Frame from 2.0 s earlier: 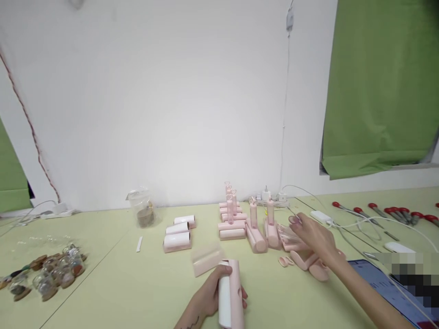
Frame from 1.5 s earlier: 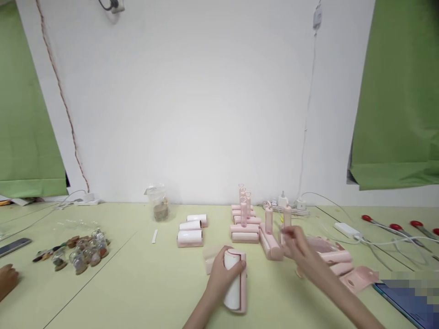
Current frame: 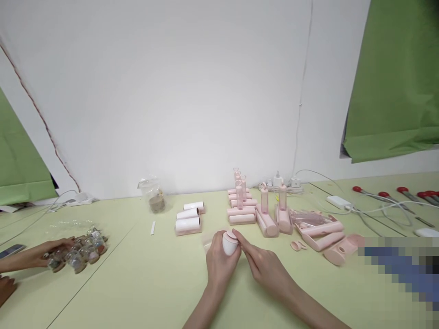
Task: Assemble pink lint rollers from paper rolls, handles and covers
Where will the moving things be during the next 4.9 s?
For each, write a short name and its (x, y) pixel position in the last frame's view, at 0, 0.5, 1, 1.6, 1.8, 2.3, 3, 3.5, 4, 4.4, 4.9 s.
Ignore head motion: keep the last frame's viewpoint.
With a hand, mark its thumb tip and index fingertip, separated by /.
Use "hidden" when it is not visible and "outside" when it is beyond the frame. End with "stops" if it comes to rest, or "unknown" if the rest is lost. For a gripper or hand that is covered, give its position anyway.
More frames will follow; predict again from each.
white paper roll: (230, 243) (231, 249) (237, 259) (212, 241) (201, 234) (202, 234) (199, 236) (211, 231) (216, 232) (221, 229) (223, 228)
pink roller frame: (237, 243) (241, 255) (250, 261) (242, 248) stops
translucent pink roller cover: (207, 242) (207, 242) (207, 242) (207, 242) (207, 242) (207, 242) (207, 242) (207, 242) (207, 242) (226, 242) (228, 239)
thin metal tool: hidden hidden hidden (257, 236) (228, 234) (213, 234) (221, 213) (223, 211) (224, 218) (261, 195) (260, 203)
left hand: (236, 243)/(232, 237) (242, 240)/(234, 234) (242, 241)/(233, 241) (220, 232)/(212, 230) (204, 234)/(200, 227) (203, 240)/(202, 230) (205, 238)/(200, 231) (216, 231)/(206, 219) (223, 236)/(214, 221) (227, 237)/(223, 220) (228, 230)/(223, 225)
right hand: (250, 253)/(234, 230) (246, 242)/(238, 226) (246, 245)/(235, 229) (257, 238)/(259, 242) (234, 236)/(234, 241) (219, 234)/(222, 243) (223, 214)/(223, 218) (230, 206)/(230, 206) (227, 213)/(228, 216) (276, 183)/(275, 186) (273, 188)/(274, 191)

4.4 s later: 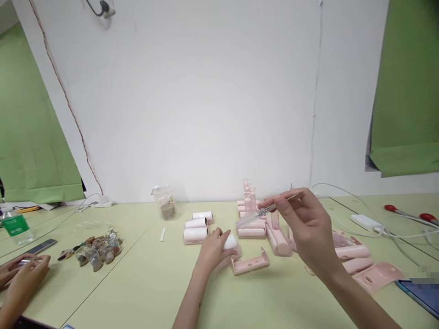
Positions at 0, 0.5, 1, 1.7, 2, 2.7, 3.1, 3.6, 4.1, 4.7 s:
white paper roll: (228, 241) (231, 241) (200, 248) (196, 244) stops
pink roller frame: (250, 264) (250, 264) (246, 269) (310, 219) (304, 207) (308, 221) stops
translucent pink roller cover: (230, 256) (234, 253) (204, 257) (198, 254) (197, 253) (193, 254) stops
thin metal tool: (264, 211) (262, 218) hidden hidden hidden hidden hidden hidden (272, 266) (268, 246)
pink lint roller head with paper roll: (251, 231) (251, 231) (251, 231) (251, 231) (251, 231) (246, 232) (244, 267) (244, 253) (213, 259) (214, 258)
translucent pink roller cover: hidden hidden hidden hidden hidden (243, 239) (242, 282) (240, 272) (237, 261) (237, 261)
translucent pink handle: (247, 211) (247, 211) (247, 211) (247, 211) (247, 211) (245, 214) (243, 241) (270, 242) (236, 244) (238, 244)
pink hook cap: hidden hidden hidden hidden hidden (245, 203) (244, 224) (301, 233) (259, 234) (260, 234)
left hand: (235, 251)/(231, 232) (236, 244)/(231, 237) (201, 243)/(202, 237) (190, 238)/(183, 233) (190, 238)/(187, 234) (224, 261)/(220, 243) (239, 271)/(226, 245) (227, 241)/(241, 252) (218, 249)/(221, 250) (219, 249)/(223, 253)
right hand: (278, 200)/(279, 202) (275, 205)/(277, 208) (250, 267)/(249, 268) (319, 220)/(317, 222) (308, 211)/(305, 210) (242, 216)/(244, 217) (239, 247)/(247, 252) (260, 247)/(257, 241) (265, 252)/(256, 249) (268, 254)/(265, 264)

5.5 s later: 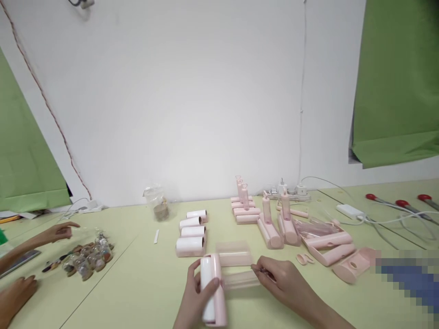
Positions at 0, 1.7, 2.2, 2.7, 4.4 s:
thin metal tool: (259, 269) hidden hidden (264, 247) hidden
pink lint roller head with paper roll: (213, 290) (206, 292) (196, 289) (235, 258) (232, 267)
translucent pink handle: (241, 279) hidden hidden (261, 257) hidden
left hand: (218, 275)/(206, 263) (248, 316)/(246, 325) (238, 299)/(230, 305) (285, 292)/(262, 250) (234, 251)/(232, 245)
right hand: (256, 267)/(262, 279) (316, 226)/(322, 230) unknown

